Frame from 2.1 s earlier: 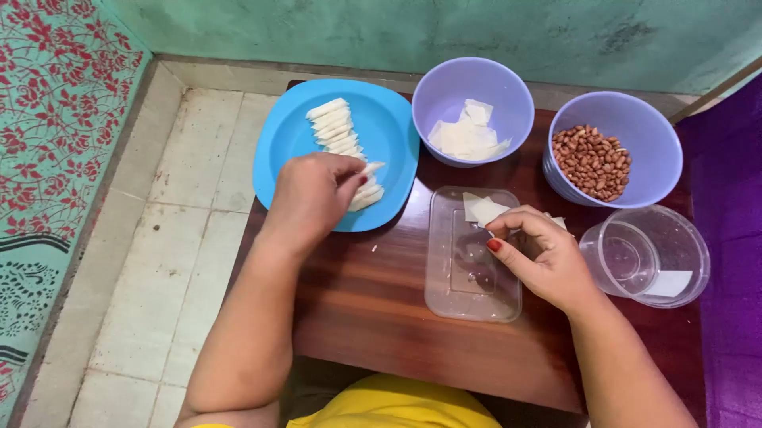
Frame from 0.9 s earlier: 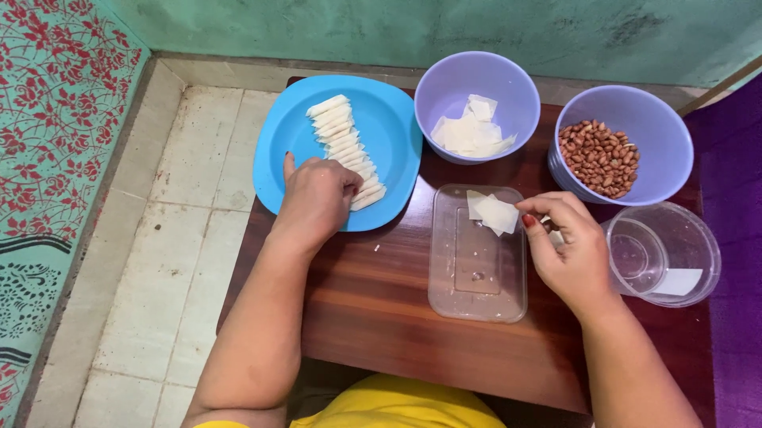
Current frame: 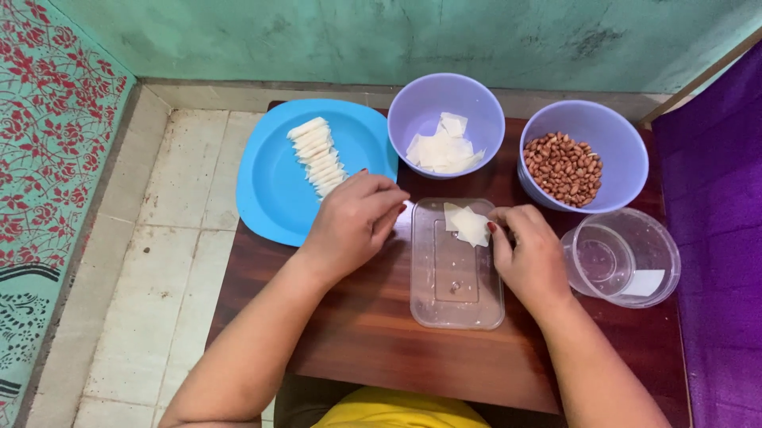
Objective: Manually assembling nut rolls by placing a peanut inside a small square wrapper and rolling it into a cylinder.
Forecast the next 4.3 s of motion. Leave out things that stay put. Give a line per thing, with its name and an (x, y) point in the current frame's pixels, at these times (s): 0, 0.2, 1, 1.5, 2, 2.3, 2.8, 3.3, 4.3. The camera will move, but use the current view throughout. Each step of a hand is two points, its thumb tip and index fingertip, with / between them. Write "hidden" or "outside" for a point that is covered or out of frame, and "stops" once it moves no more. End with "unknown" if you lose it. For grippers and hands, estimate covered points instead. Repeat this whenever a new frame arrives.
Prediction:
small white square wrapper: hidden hidden hidden hidden hidden hidden hidden (451, 137) (453, 262)
left hand: (401, 203)/(408, 198) (414, 142)/(427, 150) (429, 129)/(453, 119) (436, 116)/(456, 112) (450, 140)/(446, 131) (452, 144)/(450, 131) (450, 141)/(450, 134) (456, 148)/(462, 145) (440, 292)/(442, 270)
right hand: (491, 227)/(491, 218) (483, 229)/(481, 226) (477, 243)/(476, 235) (477, 244)/(476, 236) (476, 247)/(474, 239) (475, 241)/(472, 241) (480, 242)/(479, 242) (497, 232)/(494, 234) (504, 280)/(470, 262)

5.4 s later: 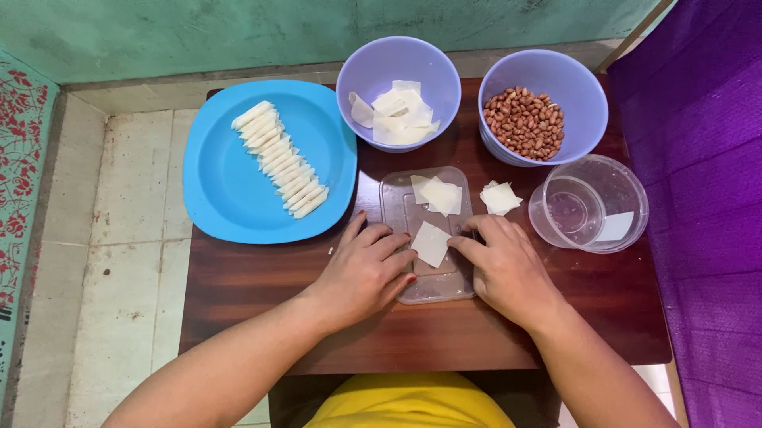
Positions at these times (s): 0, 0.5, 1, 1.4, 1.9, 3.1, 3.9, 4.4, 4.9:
left hand: (414, 273)/(415, 253) (414, 273)/(416, 251) (413, 274)/(421, 248) (414, 274)/(419, 250) (427, 304)/(418, 270) (423, 285)/(414, 247) (413, 279)/(420, 245) stops
right hand: (474, 246)/(453, 243) (473, 248)/(454, 247) (468, 245)/(441, 230) (469, 243)/(438, 232) (466, 251)/(438, 250) (464, 256)/(433, 240) (598, 118)/(577, 94) (517, 157)/(505, 103) (545, 100)/(520, 88)

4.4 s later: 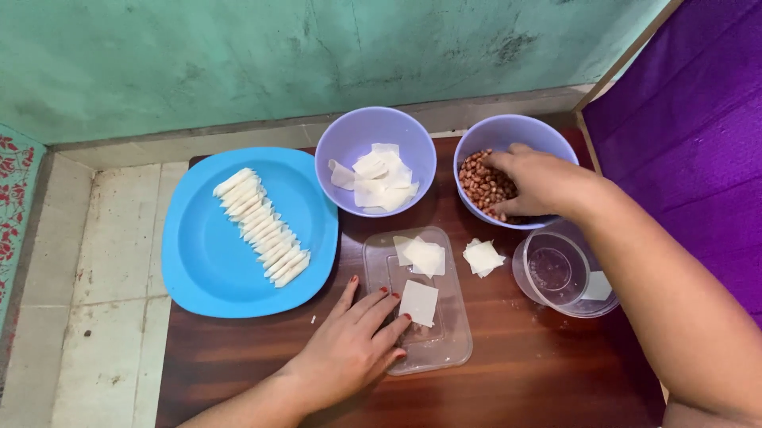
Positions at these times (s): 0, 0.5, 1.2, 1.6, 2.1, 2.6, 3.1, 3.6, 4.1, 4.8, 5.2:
reddish-brown peanut: hidden hidden hidden (447, 305) (430, 312) (416, 317) (417, 318) (417, 320) hidden hidden hidden
left hand: (402, 352)/(405, 315) (402, 352)/(406, 316) (402, 350)/(405, 314) (403, 333)/(404, 309) (414, 330)/(409, 320) (413, 332)/(412, 315) (408, 320)/(408, 312) (410, 324)/(406, 313) (408, 320)/(412, 313) (404, 310)/(405, 307) (403, 308)/(403, 307)
right hand: (502, 210)/(487, 158) (524, 160)/(498, 149) (508, 185)/(497, 177) (459, 313)/(450, 303) (423, 310)/(414, 311) (424, 315)/(424, 315) (421, 317)/(420, 314) (425, 317)/(423, 316) (423, 314)/(425, 316) (424, 320)/(420, 312) (416, 319)/(420, 318)

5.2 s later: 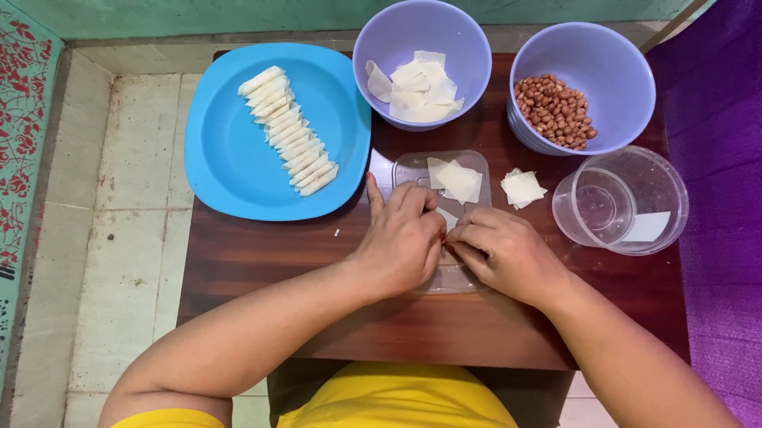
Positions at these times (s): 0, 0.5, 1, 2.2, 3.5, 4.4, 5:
right hand: (452, 243)/(456, 242) (456, 242)/(458, 243) (455, 242)/(456, 241) (470, 236)/(457, 238) (476, 233)/(457, 233) (456, 249)/(469, 240) (457, 242)/(458, 237)

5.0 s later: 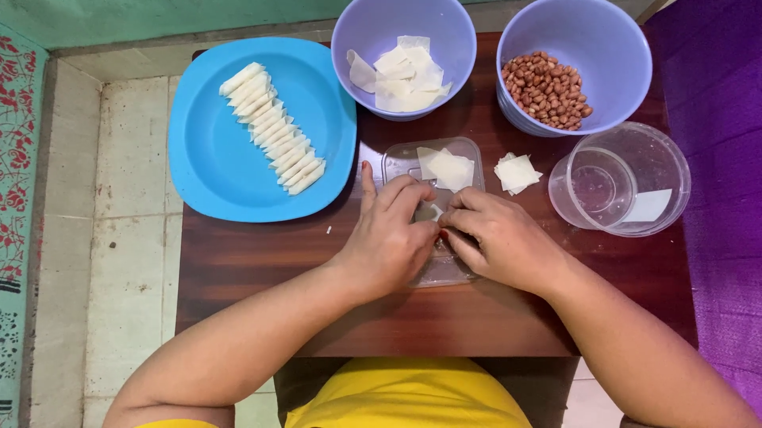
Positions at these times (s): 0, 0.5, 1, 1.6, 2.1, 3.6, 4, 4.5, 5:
right hand: (448, 233)/(449, 228) (460, 227)/(447, 216) (592, 188)/(573, 166) (619, 167)/(609, 182) (479, 233)/(471, 225) (475, 245)/(444, 211) (472, 252)/(440, 203) (467, 212)/(458, 176) (481, 215)/(458, 203)

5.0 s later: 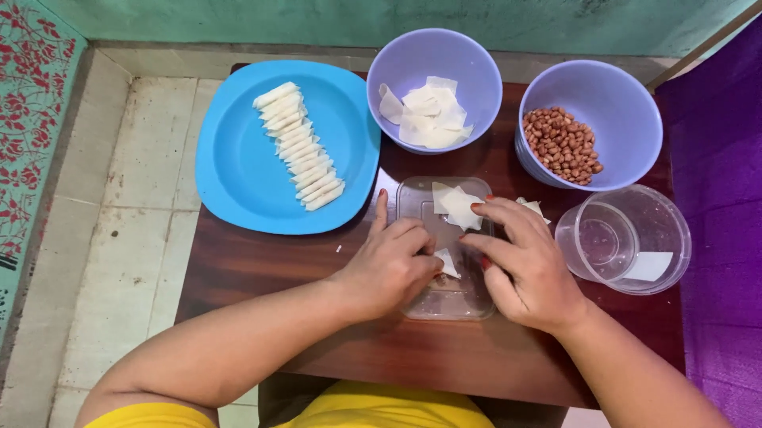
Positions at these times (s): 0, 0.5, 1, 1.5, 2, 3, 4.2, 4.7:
small white square wrapper: (445, 263) (448, 268) (446, 264) (451, 263) (448, 264) (457, 257) (464, 283) (456, 288)
left hand: (438, 263)/(434, 263) (434, 272)/(435, 264) (433, 271)/(435, 264) (436, 265)/(438, 256) (439, 263)/(438, 258) (448, 249)/(444, 248) (458, 282)/(461, 293) (457, 285)/(461, 292)
right hand: (488, 255)/(467, 240) (458, 290)/(448, 250) (465, 289)/(456, 253) (460, 283)/(463, 265) (457, 274)/(462, 267) (477, 247)/(468, 241) (453, 290)/(464, 235) (499, 313)/(461, 245)

